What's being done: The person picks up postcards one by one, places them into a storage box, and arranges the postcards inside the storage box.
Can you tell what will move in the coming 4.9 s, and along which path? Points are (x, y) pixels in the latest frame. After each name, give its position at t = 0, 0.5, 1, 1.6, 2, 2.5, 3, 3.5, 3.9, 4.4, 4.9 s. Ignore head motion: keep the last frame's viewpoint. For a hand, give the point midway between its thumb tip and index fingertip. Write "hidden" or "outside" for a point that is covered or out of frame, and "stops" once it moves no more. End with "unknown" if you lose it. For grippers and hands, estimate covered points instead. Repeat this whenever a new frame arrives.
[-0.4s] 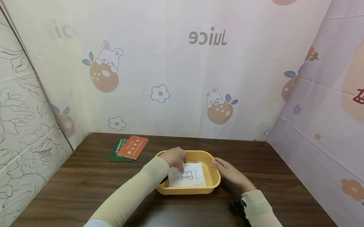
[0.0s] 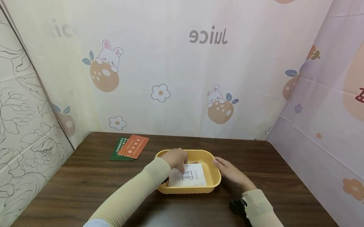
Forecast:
left hand: (190, 171) (189, 172) (189, 173) (191, 164) (186, 149) (172, 135) (149, 134) (137, 141) (136, 143) (135, 146) (134, 147)

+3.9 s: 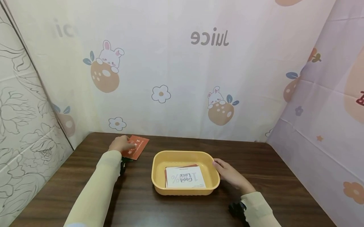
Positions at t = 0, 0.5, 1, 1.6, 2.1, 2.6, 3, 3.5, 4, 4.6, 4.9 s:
orange postcard with white lettering: (135, 147) (135, 147) (135, 147) (135, 146) (137, 143) (141, 138) (146, 136) (154, 136) (163, 140) (177, 153) (181, 156)
left hand: (136, 144) (134, 147) (133, 148) (130, 144) (133, 138) (139, 129) (145, 127) (153, 125) (163, 128) (179, 141) (183, 145)

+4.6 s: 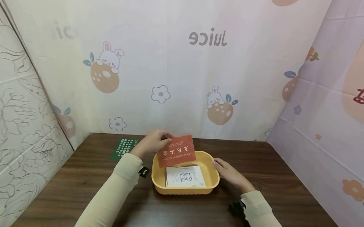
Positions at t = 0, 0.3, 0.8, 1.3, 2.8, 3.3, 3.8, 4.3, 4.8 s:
orange postcard with white lettering: (176, 151) (180, 154) (182, 162) (183, 168) (184, 176) stops
left hand: (179, 140) (183, 144) (185, 152) (187, 157) (187, 170) (188, 171) (190, 163) (180, 147) (171, 144)

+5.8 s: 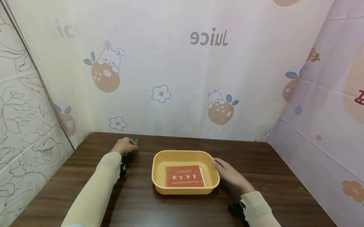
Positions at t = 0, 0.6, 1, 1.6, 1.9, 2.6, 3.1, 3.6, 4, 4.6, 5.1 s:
green postcard with white text: (130, 154) (125, 149) (124, 150) (125, 149) (126, 149) (130, 140) (137, 135) (147, 131) (157, 135) (170, 143) (179, 153)
left hand: (141, 148) (128, 149) (125, 150) (126, 148) (123, 147) (126, 132) (133, 125) (145, 119) (160, 122) (173, 130) (183, 141)

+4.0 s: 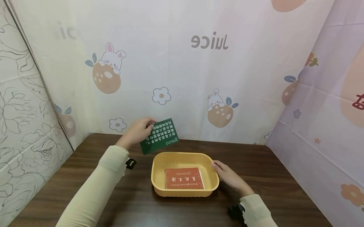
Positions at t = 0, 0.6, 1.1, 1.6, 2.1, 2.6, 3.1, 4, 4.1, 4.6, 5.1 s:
green postcard with white text: (159, 136) (170, 144) (179, 154) (183, 165) (184, 169) (185, 172) (185, 176) stops
left hand: (161, 124) (173, 131) (183, 143) (189, 153) (190, 158) (189, 163) (189, 169) (191, 170) (191, 169) (190, 159) (182, 146)

